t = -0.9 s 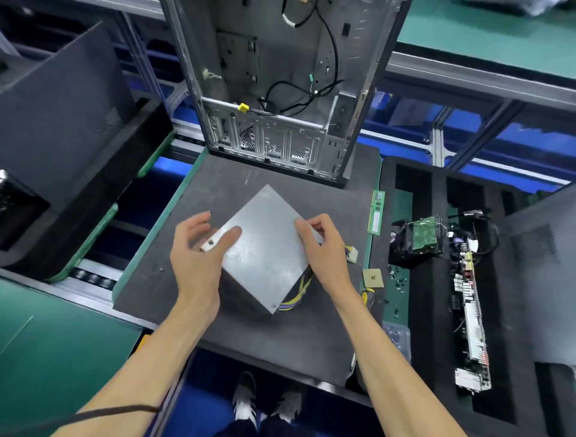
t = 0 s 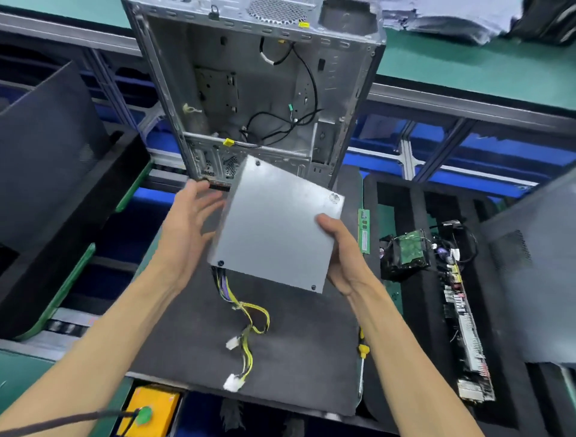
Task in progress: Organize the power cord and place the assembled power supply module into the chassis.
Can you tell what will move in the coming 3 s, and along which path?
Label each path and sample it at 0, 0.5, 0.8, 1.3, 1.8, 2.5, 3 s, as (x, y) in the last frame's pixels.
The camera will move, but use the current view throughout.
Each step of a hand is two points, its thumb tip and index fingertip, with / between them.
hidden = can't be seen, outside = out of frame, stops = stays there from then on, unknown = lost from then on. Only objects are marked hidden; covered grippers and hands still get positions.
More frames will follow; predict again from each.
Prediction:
silver power supply with yellow cables: (278, 225) (247, 217) (224, 198) (242, 208) (244, 211) stops
left hand: (193, 181)/(213, 187) (228, 229)/(221, 213) (200, 200)/(205, 200) (219, 206)/(200, 219) (204, 232)/(195, 223) (200, 243)/(204, 246) (213, 245)/(207, 246)
right hand: (316, 221)/(298, 221) (240, 246)/(240, 242) (242, 216)/(261, 221) (258, 213)/(273, 207) (268, 217)/(274, 213) stops

